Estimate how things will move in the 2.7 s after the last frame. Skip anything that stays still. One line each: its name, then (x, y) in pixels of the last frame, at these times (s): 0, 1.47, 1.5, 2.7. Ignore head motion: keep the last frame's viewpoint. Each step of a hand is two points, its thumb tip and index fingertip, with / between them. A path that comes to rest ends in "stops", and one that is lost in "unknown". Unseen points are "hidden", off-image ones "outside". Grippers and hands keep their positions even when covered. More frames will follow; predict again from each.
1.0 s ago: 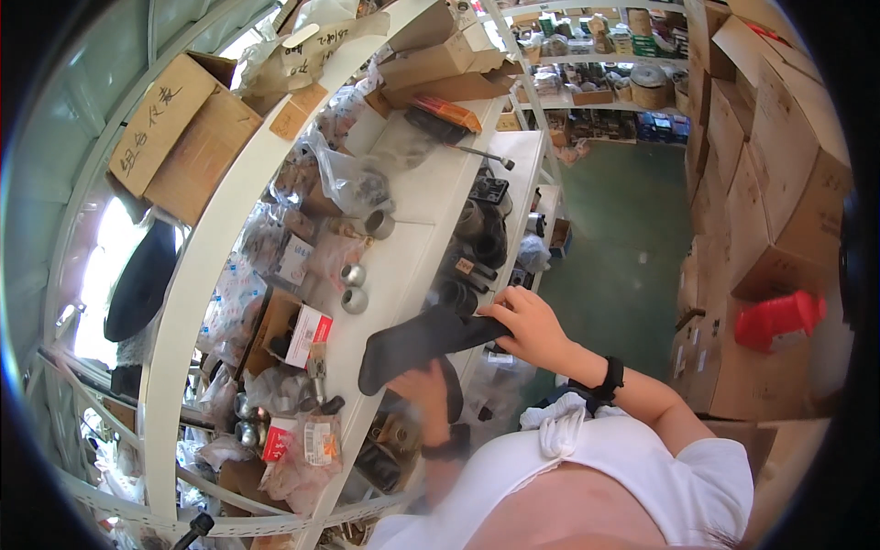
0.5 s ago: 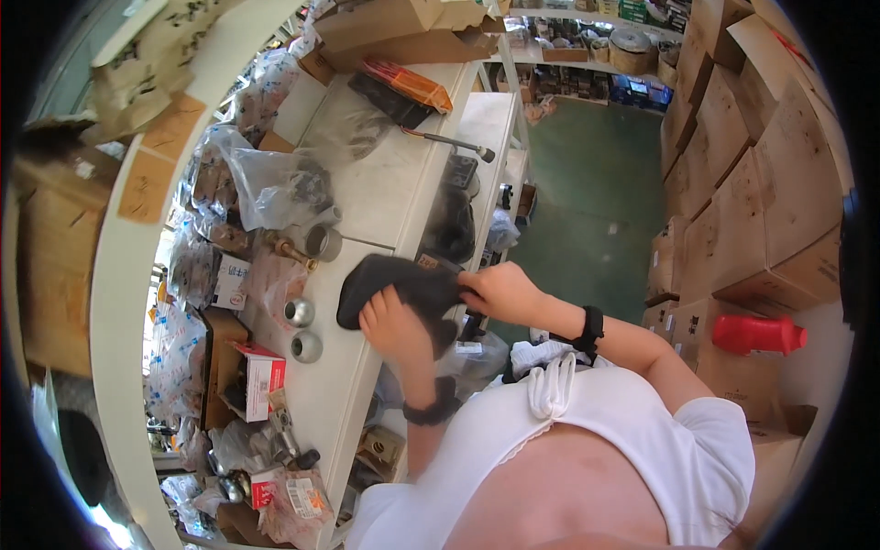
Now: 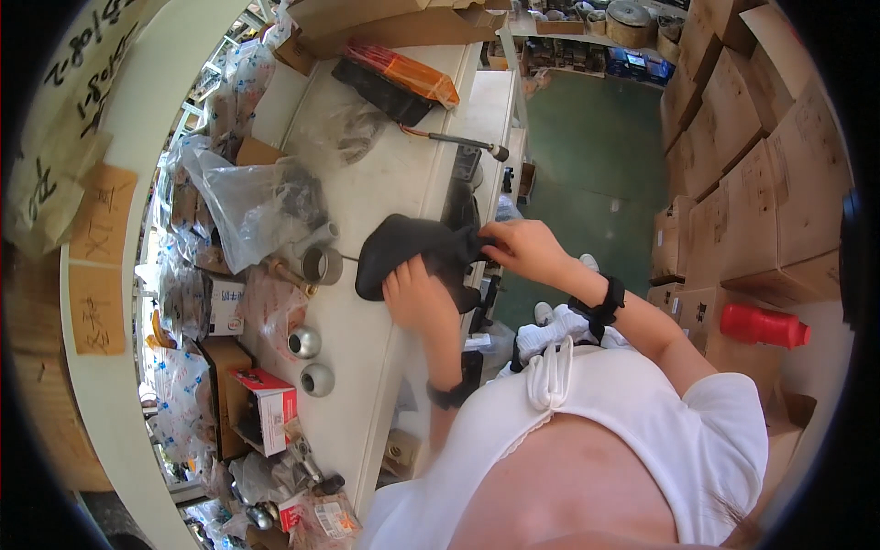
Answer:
black cloth: (417, 257) (439, 154) (436, 158) (429, 230)
left hand: (428, 275)/(412, 250) (455, 165)/(447, 151) (455, 178)/(445, 161) (439, 264)/(422, 245)
right hand: (488, 251)/(487, 239) (464, 112)/(462, 105) (466, 112)/(464, 105) (469, 183)/(448, 164)

